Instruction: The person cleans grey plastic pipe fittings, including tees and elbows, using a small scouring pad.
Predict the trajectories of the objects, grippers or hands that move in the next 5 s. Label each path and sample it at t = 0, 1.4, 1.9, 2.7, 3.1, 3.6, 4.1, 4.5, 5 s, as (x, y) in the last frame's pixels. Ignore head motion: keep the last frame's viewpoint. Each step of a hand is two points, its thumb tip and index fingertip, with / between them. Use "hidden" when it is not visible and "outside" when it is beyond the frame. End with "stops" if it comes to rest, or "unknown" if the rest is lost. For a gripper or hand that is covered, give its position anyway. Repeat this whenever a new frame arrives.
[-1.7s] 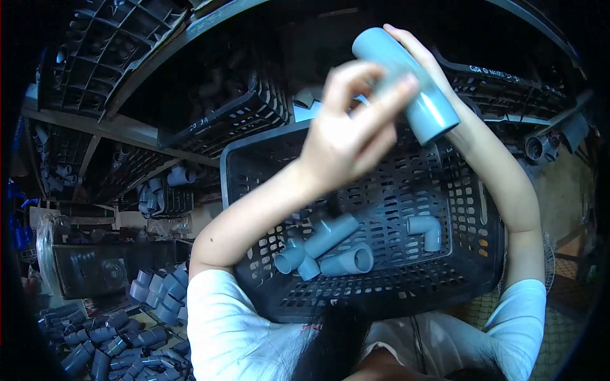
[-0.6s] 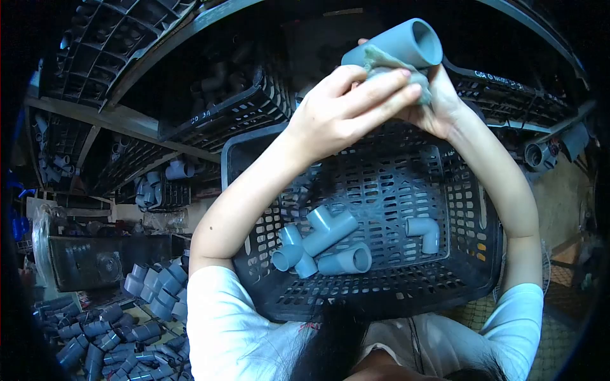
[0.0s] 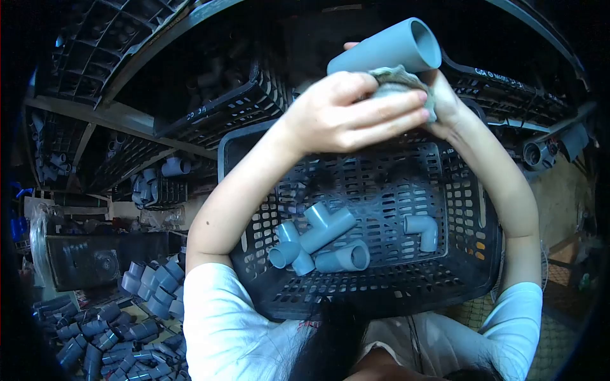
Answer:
large grey plastic tee fitting: (386, 55) (383, 24) (386, 45) (384, 58) (381, 45) (384, 44) (392, 29) (383, 41) (383, 38)
small grey-green scouring pad: (400, 90) (339, 43) (353, 45) (335, 34) (365, 67) (369, 66) (385, 80) (368, 66) (381, 70)
left hand: (386, 108)/(420, 108) (333, 59)/(334, 21) (351, 70)/(352, 29) (326, 66)/(358, 45) (344, 93)/(374, 72) (349, 86)/(381, 72) (370, 107)/(403, 102) (368, 92)/(399, 75) (369, 93)/(389, 74)
right hand: (407, 40)/(360, 50) (445, 17)/(391, 21) (401, 34)/(364, 48) (400, 44)/(364, 59) (400, 48)/(364, 63) (396, 47)/(363, 55) (415, 29)/(373, 35) (412, 30)/(370, 35) (412, 31)/(370, 40)

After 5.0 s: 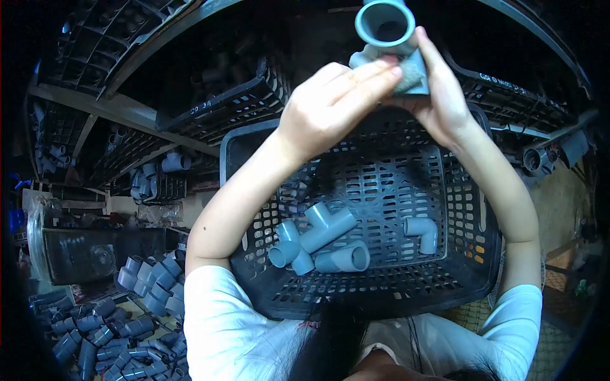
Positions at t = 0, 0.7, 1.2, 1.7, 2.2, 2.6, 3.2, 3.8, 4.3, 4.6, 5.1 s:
large grey plastic tee fitting: (393, 40) (378, 34) (378, 67) (376, 82) (384, 64) (375, 53) (389, 45) (382, 47) (405, 35) (381, 57) (382, 53)
small grey-green scouring pad: (391, 70) (381, 67) (348, 49) (363, 58) (372, 59) (360, 67) (351, 72) (338, 68) (323, 45) (389, 88) (404, 90)
left hand: (378, 93)/(400, 75) (360, 78)/(384, 62) (348, 58)/(350, 34) (354, 64)/(356, 42) (363, 71)/(373, 48) (353, 71)/(361, 47) (359, 80)/(355, 60) (337, 65)/(338, 46) (328, 53)/(319, 33) (383, 120)/(410, 101) (398, 130)/(431, 122)
right hand: (422, 35)/(379, 42) (404, 43)/(378, 42) (363, 99)/(384, 49) (372, 102)/(382, 54) (383, 87)/(393, 43) (388, 75)/(380, 37) (410, 63)/(387, 33) (400, 67)/(378, 35) (406, 41)/(411, 25) (395, 48)/(380, 54) (409, 44)/(376, 56)

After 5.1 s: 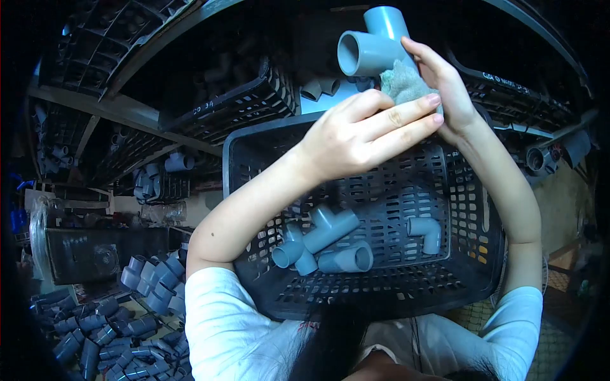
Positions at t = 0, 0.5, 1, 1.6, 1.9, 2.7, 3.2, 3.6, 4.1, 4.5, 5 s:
large grey plastic tee fitting: (385, 52) (424, 48) (409, 74) (402, 61) (395, 59) (427, 69) (395, 49) (314, 53) hidden hidden hidden
small grey-green scouring pad: (408, 90) (413, 90) (383, 68) (399, 98) (385, 104) (394, 86) (313, 26) (231, 27) (220, 40) (220, 29) (271, 110)
left hand: (402, 130)/(435, 122) (389, 112)/(417, 102) (354, 86)/(385, 63) (362, 102)/(399, 86) (353, 103)/(391, 100) (369, 95)/(398, 50) (298, 36)/(306, 15) (215, 33)/(221, 13) (213, 40)/(213, 20) (218, 34)/(216, 19) (262, 115)/(263, 106)
right hand: (412, 43)/(379, 56) (445, 33)/(393, 36) (437, 34)/(381, 52) (427, 40)/(396, 48) (407, 55)/(386, 41) (409, 66)/(400, 49) (412, 52)/(406, 34) (378, 62)/(373, 48) (289, 61)/(286, 51) (305, 74)/(315, 69) (408, 144)/(426, 119)

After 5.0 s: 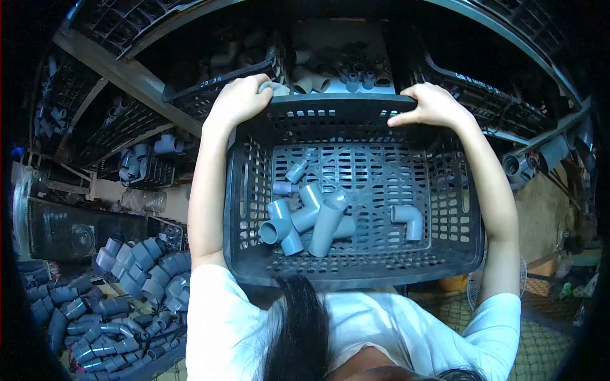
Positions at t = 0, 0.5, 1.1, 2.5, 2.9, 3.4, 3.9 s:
small grey-green scouring pad: (274, 90) (270, 87) hidden (373, 83) (384, 54) (382, 50) (389, 69)
grey plastic elbow fitting: (410, 218) (410, 218) (410, 218) (383, 45) (383, 54) (386, 72) (393, 54)
black perforated plastic basket: (353, 192) (354, 199) (357, 206) (360, 198) stops
left hand: (267, 92)/(268, 87) (255, 88)/(259, 80) (239, 185)/(242, 182) (351, 99)/(375, 63) (364, 67)/(394, 45) (362, 65)/(379, 27) (354, 81)/(386, 47)
right hand: (390, 126)/(407, 111) (392, 114)/(419, 117) (478, 165)/(480, 178) (385, 44)/(366, 52) (398, 21)/(363, 44) (394, 34)/(365, 58) (407, 32)/(376, 51)

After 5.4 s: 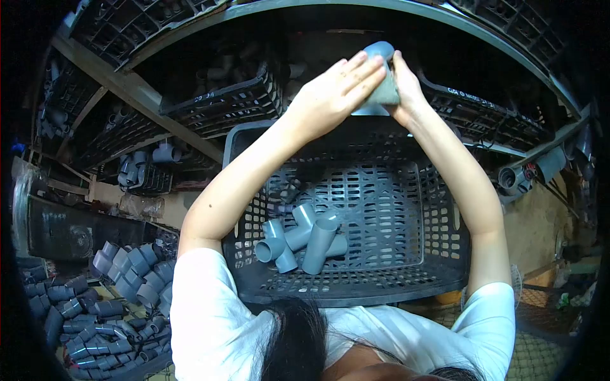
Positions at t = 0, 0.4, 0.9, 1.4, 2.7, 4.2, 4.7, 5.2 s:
small grey-green scouring pad: (383, 88) (379, 72) (357, 74) (380, 94) (376, 86) (360, 68) (372, 84) (355, 64)
grey plastic elbow fitting: (381, 63) (378, 79) (375, 75) (379, 69) (386, 74) (365, 80) stops
left hand: (359, 92)/(381, 68) (356, 78)/(379, 52) (343, 82)/(356, 52) (360, 105)/(384, 82) (352, 94)/(377, 71) (339, 74)/(357, 55) (343, 90)/(371, 66) (331, 84)/(355, 45)
right hand: (398, 51)/(370, 56) (386, 57)/(365, 59) (381, 44)/(358, 56) (399, 53)/(366, 61) (397, 61)/(372, 65) (374, 64)/(355, 64) (376, 67)/(358, 66) (376, 61)/(356, 70)

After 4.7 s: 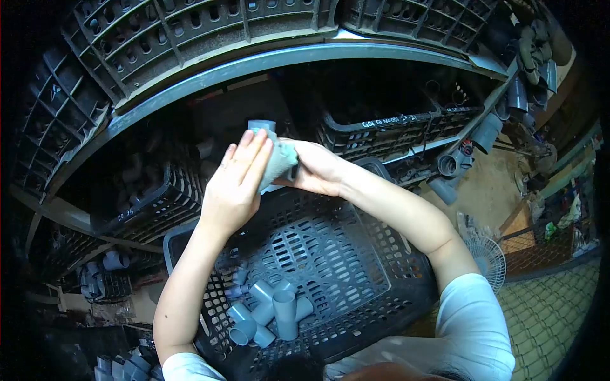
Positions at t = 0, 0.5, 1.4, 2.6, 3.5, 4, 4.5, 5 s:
small grey-green scouring pad: (276, 160) (252, 145) (297, 172) (291, 167) (289, 180) (262, 156) (259, 165) (250, 179)
grey plastic elbow fitting: (271, 148) (266, 156) (296, 124) hidden (272, 147) (285, 155) (275, 152) (270, 175)
left hand: (249, 176)/(269, 142) (235, 174)/(245, 125) (265, 186)/(284, 148) (273, 180)/(287, 144) (276, 189)/(289, 157) (247, 159)/(255, 124) (242, 170)/(251, 132) (226, 188)/(240, 161)
right hand: (276, 135)/(257, 141) (272, 136)/(256, 149) (303, 116)/(294, 122) (290, 130)/(274, 135) (283, 122)/(271, 140) (284, 123)/(264, 139) (268, 169)/(261, 137) (283, 182)/(260, 153)

